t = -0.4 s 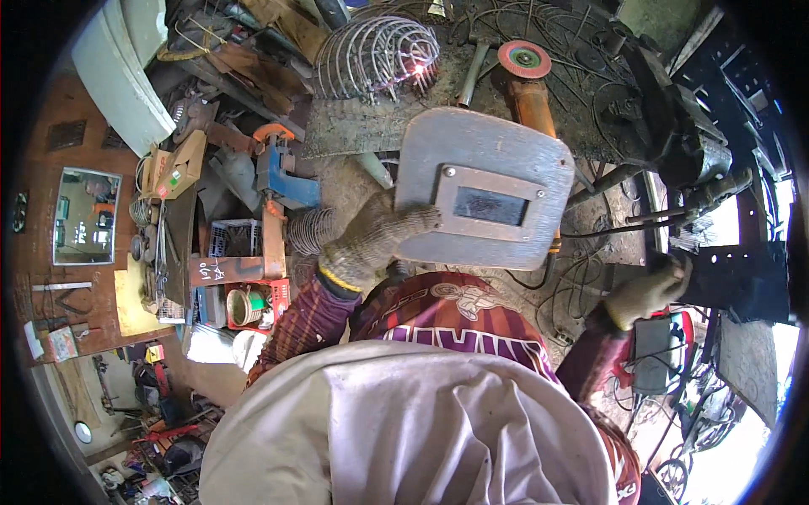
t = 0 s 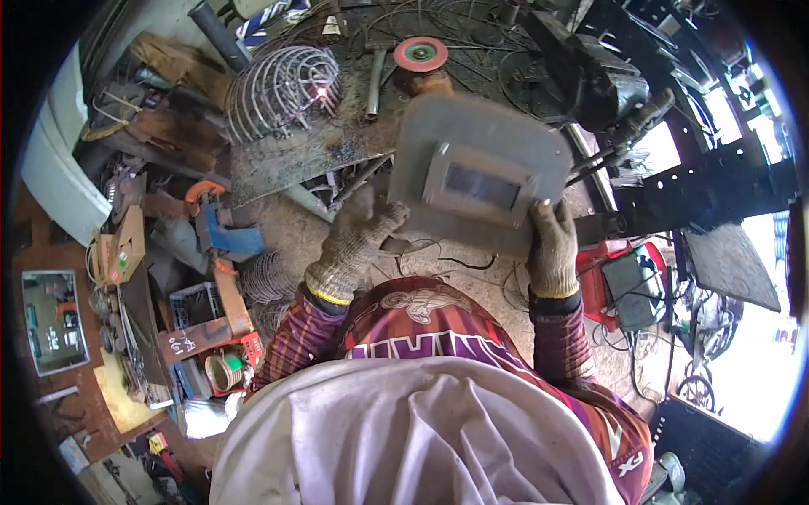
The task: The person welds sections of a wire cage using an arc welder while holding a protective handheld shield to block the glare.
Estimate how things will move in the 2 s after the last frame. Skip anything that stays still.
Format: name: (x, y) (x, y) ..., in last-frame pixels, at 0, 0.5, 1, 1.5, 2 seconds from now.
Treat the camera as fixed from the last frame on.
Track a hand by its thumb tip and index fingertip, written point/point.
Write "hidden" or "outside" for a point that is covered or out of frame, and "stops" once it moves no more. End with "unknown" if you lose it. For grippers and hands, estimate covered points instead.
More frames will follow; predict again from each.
gray handheld welding shield: (478, 174) (528, 69) (517, 81) (509, 82) (509, 82)
left hand: (401, 207)/(397, 183) (344, 263)/(341, 248) (325, 275)/(322, 264) (331, 267)/(327, 255) (337, 281)/(329, 271)
right hand: (547, 197)/(539, 180) (544, 93)/(548, 87) (529, 102)/(547, 110) (489, 165)/(502, 159) (470, 175)/(465, 181)

